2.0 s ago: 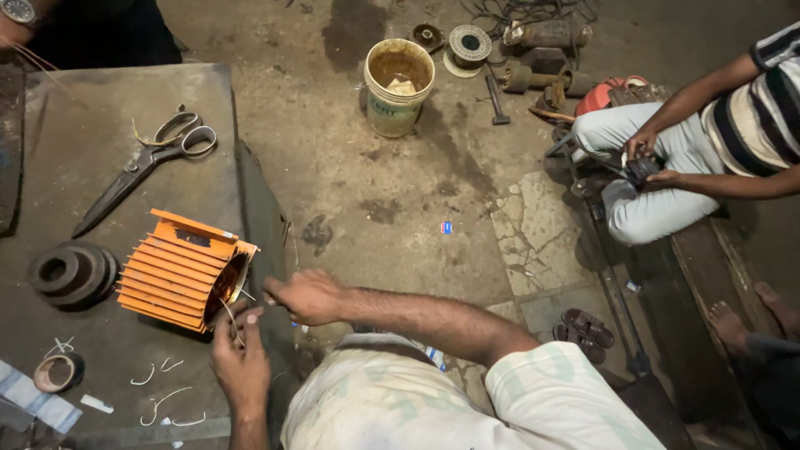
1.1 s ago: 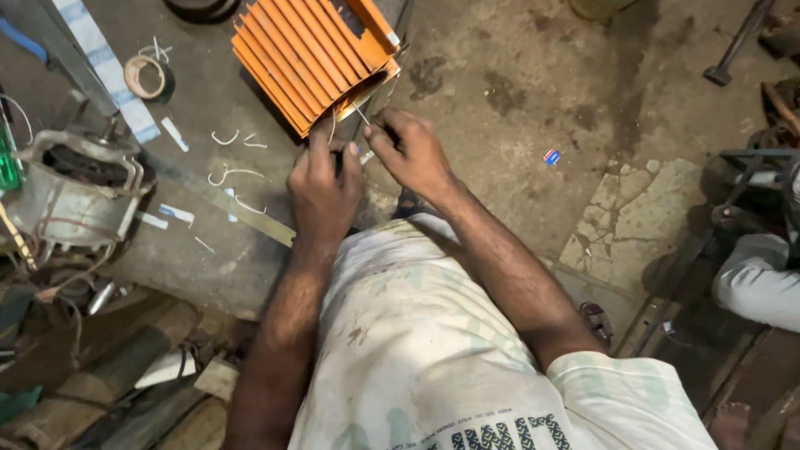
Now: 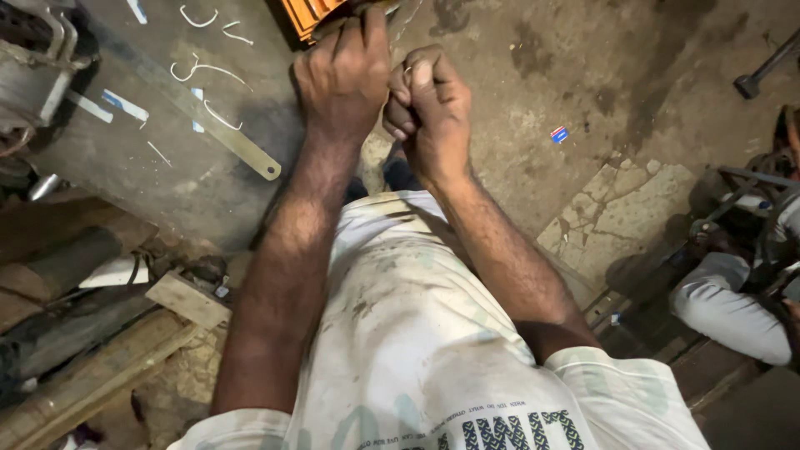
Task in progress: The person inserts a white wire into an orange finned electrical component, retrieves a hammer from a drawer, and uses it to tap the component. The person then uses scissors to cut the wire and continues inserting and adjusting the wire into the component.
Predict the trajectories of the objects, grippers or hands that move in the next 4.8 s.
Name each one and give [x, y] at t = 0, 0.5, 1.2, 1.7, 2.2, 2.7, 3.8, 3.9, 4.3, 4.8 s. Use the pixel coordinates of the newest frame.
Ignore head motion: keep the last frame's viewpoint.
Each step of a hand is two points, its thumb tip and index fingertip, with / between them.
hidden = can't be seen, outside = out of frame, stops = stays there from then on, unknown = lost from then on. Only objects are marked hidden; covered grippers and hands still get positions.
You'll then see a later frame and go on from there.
white wire: [405, 70] [389, 50] [388, 30] [380, 40] [371, 14] [349, 20] [338, 51] [342, 48] [333, 39] [336, 46]
left hand: [370, 33]/[366, 12] [385, 73]/[380, 55] [386, 55]/[386, 30] [372, 50]/[368, 12] [364, 45]/[364, 15] [344, 54]/[341, 26] [321, 57]/[315, 35] [321, 60]/[315, 36] [324, 55]/[318, 33] [331, 65]/[326, 50]
right hand: [425, 66]/[411, 79] [441, 94]/[429, 104] [409, 78]/[416, 48] [390, 79]/[392, 67] [393, 78]/[399, 61] [357, 23]/[361, 42] [343, 23]/[345, 31] [353, 20]/[353, 30] [358, 11]/[362, 27] [368, 53]/[380, 22]

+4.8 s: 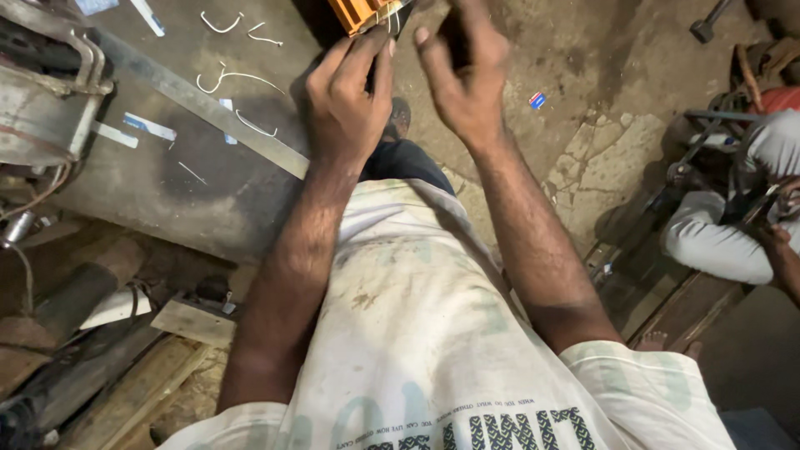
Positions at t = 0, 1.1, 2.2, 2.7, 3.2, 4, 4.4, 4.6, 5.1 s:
white wire: [394, 22] [380, 16] [390, 19] [388, 20] [392, 21] [368, 43] [356, 48] [357, 49] [364, 40]
left hand: [388, 45]/[383, 29] [383, 36]/[376, 20] [390, 29]/[382, 3] [390, 27]/[384, 3] [388, 42]/[376, 20] [363, 49]/[358, 46] [350, 55]/[351, 56] [347, 58]/[341, 50] [357, 54]/[352, 40]
right hand: [426, 27]/outside [403, 51]/outside [418, 36]/[426, 16] unknown

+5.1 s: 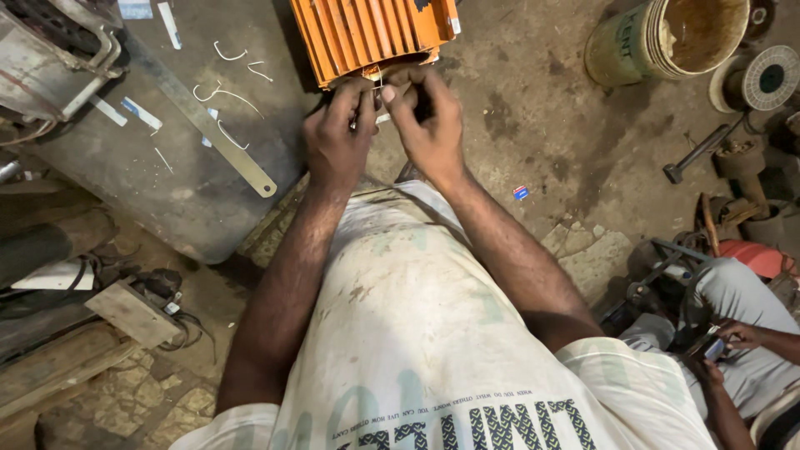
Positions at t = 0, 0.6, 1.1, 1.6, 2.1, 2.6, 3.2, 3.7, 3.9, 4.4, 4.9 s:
left hand: [370, 95]/[368, 82] [385, 129]/[372, 104] [384, 153]/[382, 136] [382, 156]/[373, 133] [353, 73]/[289, 18] [340, 72]/[293, 13] [353, 68]/[297, 15] [353, 80]/[289, 20] [342, 99]/[292, 60] [386, 63]/[375, 67] [374, 81]/[364, 75]
right hand: [390, 87]/[395, 77] [390, 64]/[391, 69] [396, 60]/[396, 66] [402, 88]/[406, 85] [376, 82]/[382, 65] [411, 85]/[393, 61] [376, 88]/[374, 75] [398, 97]/[396, 75] [397, 88]/[401, 70] [387, 110]/[397, 83] [418, 63]/[461, 40]

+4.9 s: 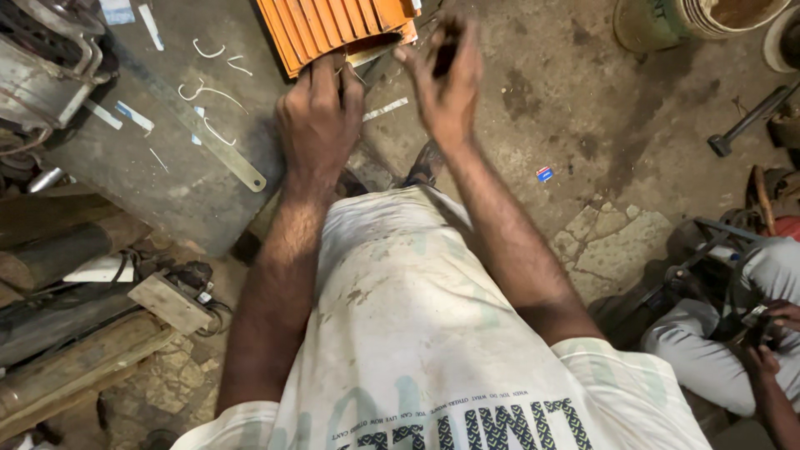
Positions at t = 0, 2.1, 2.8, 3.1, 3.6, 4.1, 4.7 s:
white wire: [354, 74] [423, 55] [403, 13] outside outside [418, 31] [429, 43]
left hand: [346, 72]/[337, 67] [363, 5]/[378, 4] [401, 29]/[412, 30] [395, 11]/[392, 13] [398, 6]/[398, 25] [384, 11]/[405, 7] [386, 15]/[405, 6]
right hand: [395, 50]/[437, 23] [431, 67]/[428, 73] unknown

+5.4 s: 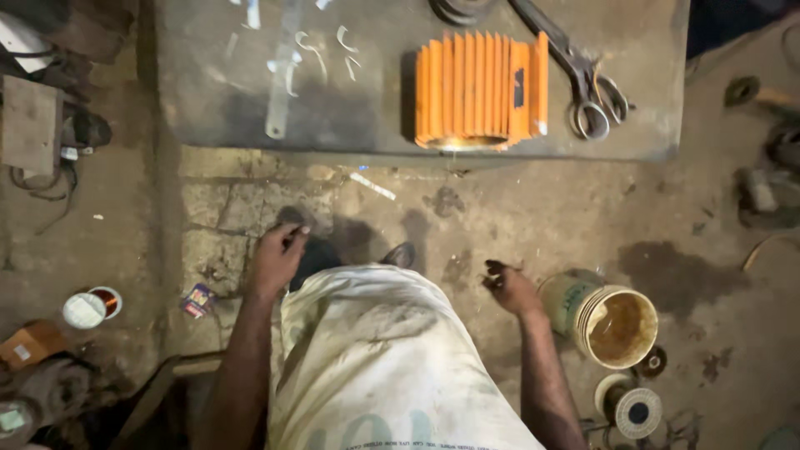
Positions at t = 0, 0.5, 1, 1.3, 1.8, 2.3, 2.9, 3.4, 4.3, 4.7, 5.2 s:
metal tool drawer: hidden [178, 48] [178, 48] outside [182, 2] [178, 16] [126, 14] stops
left hand: [310, 223]/[311, 223] [139, 182]/[128, 157] [149, 53]/[158, 3] [165, 29]/outside outside outside outside outside outside outside outside
right hand: [474, 274]/[480, 254] [208, 210]/[222, 191] [110, 119]/[130, 104] [73, 49]/[103, 35] [136, 67]/[167, 68] [81, 24]/[97, 40] outside [12, 8]/[43, 38] outside outside outside

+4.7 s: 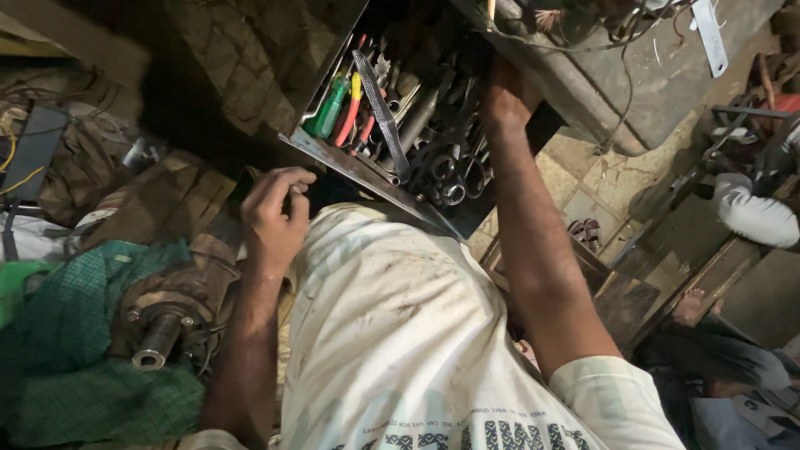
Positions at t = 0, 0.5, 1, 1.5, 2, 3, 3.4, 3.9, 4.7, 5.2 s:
metal tool drawer: [402, 127] [402, 127] [402, 127] [402, 127] [402, 127] [412, 133] [441, 109] [488, 92] hidden hidden
small wooden-handled hammer: hidden hidden hidden [515, 100] [418, 145] hidden hidden [376, 75] [520, 175] [609, 114]
dark wooden mallet stick: hidden hidden hidden hidden hidden [515, 160] [596, 241] [755, 378] [683, 233] [780, 152]
left hand: [307, 163]/[322, 142] [348, 170]/[364, 155] [358, 174]/[377, 159] [401, 149]/[420, 135] [405, 149]/[406, 112] [361, 43]/[376, 47] [414, 17]/[425, 19] [418, 57]/[419, 59] [537, 184]/[514, 169] [627, 123]/[602, 112]
right hand: [486, 43]/[494, 25] [481, 57]/[492, 34] [478, 65]/[484, 44] [468, 94]/[461, 63] [489, 132]/[497, 96] [530, 213]/[556, 177] [613, 280]/[643, 253] outside/[785, 398] [685, 232]/[671, 220] [771, 164]/[763, 149]

